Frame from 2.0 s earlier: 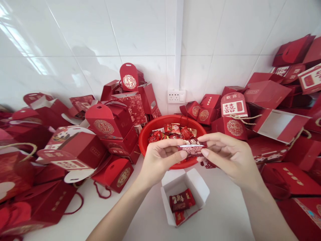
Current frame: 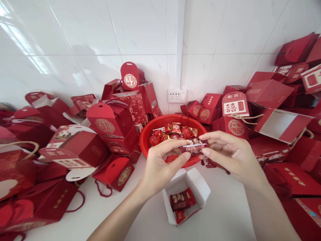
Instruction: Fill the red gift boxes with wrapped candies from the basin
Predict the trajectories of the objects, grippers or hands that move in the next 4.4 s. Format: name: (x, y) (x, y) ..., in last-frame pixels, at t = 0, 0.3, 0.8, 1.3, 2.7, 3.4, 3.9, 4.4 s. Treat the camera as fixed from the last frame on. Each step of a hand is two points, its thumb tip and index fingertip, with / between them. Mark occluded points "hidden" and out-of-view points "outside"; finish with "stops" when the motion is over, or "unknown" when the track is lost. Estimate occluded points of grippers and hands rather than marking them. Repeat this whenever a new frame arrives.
left hand: (191, 154)/(191, 143) (191, 155)/(190, 144) (192, 155)/(191, 144) (192, 156)/(191, 144) (192, 157)/(194, 146) (190, 157)/(193, 145) (191, 156)/(193, 145) (190, 155)/(191, 151)

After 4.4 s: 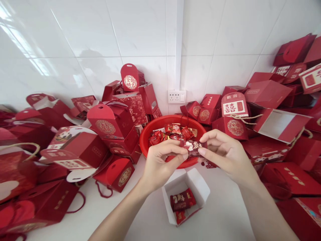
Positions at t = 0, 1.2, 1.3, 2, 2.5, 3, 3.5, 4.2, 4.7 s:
dark red patterned wrapped candy: (193, 147) (174, 194) (174, 194) (174, 194) (174, 194) (174, 194) hidden hidden hidden
small red gift box with white interior: (185, 197) (185, 197) (185, 197) (176, 207) (182, 190) (191, 191) (189, 202) (188, 200) (184, 192)
left hand: (189, 155)/(190, 151) (169, 144)/(169, 141) (172, 147)/(175, 146) (167, 154)/(172, 157) (174, 154)/(178, 154) (178, 181)/(184, 179) (183, 188)/(188, 177) (194, 214)/(187, 189) (188, 205)/(184, 184)
right hand: (198, 146)/(201, 144) (193, 192)/(184, 189) (196, 188)/(184, 179) (192, 199)/(184, 196) (196, 195)/(190, 190) (206, 204)/(197, 169) (196, 213)/(193, 188) (199, 194)/(196, 182) (199, 199)/(196, 184)

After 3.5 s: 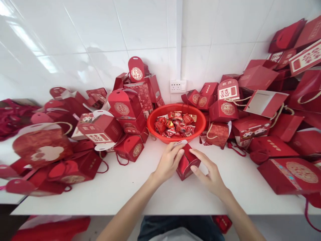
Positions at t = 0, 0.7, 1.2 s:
left hand: (182, 151)/(186, 145) (190, 168)/(185, 155) (186, 164)/(183, 152)
right hand: (191, 166)/(189, 152) (194, 155)/(193, 150) (194, 158)/(192, 151)

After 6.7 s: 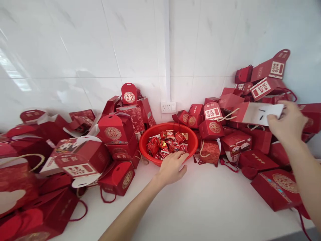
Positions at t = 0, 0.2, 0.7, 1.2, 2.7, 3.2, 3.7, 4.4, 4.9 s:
open red gift box with rope handles: (252, 116) (256, 112) (175, 198) (167, 192) stops
left hand: (184, 165)/(188, 156) (187, 161)/(187, 148) (171, 148)/(173, 148) (165, 169)/(170, 163) (168, 163)/(171, 146) (171, 159)/(170, 155) (172, 150)/(173, 140) (167, 145)/(169, 144) (177, 147)/(180, 146)

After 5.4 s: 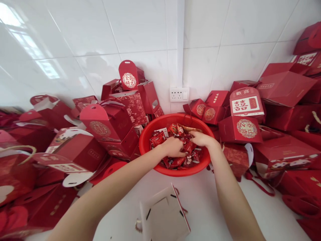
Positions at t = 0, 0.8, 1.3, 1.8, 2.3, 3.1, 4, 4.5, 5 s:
small red and white wrapped candy: hidden (189, 130) (185, 129) (190, 124) (202, 121) (199, 123) stops
left hand: (185, 154)/(178, 155) (184, 155)/(186, 151) (186, 134)/(184, 132) (190, 126)/(183, 132) (172, 122)/(173, 123) (174, 144)/(172, 143) (168, 143)/(174, 136) (172, 141)/(174, 136) (172, 139)/(177, 134)
right hand: (183, 137)/(182, 135) (186, 130)/(188, 130) (185, 127)/(188, 127) (188, 126)/(189, 123) (199, 114)/(204, 118) (196, 117)/(198, 119) (196, 118)/(197, 119) stops

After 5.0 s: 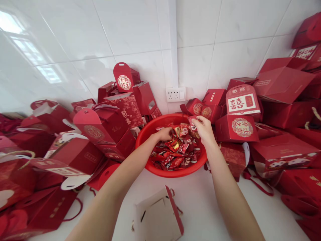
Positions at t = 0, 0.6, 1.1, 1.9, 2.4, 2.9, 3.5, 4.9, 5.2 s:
red and gold foil candy: (174, 145) (174, 145) (174, 145) (174, 145) (173, 145) (165, 124) hidden hidden hidden
left hand: (170, 140)/(176, 135) (174, 128)/(176, 124) (180, 132)/(176, 128) (172, 135)/(173, 134) (172, 146)/(173, 143) (166, 127)/(170, 122) (177, 145)/(177, 141) (188, 146)/(189, 140) (181, 145)/(186, 138)
right hand: (191, 119)/(192, 120) (190, 119)/(192, 121) (187, 122)/(189, 123) (188, 124)/(190, 125) (189, 126)/(191, 126) (188, 125)/(191, 125) (188, 125)/(191, 126) (193, 123)/(195, 123) (193, 125)/(194, 123)

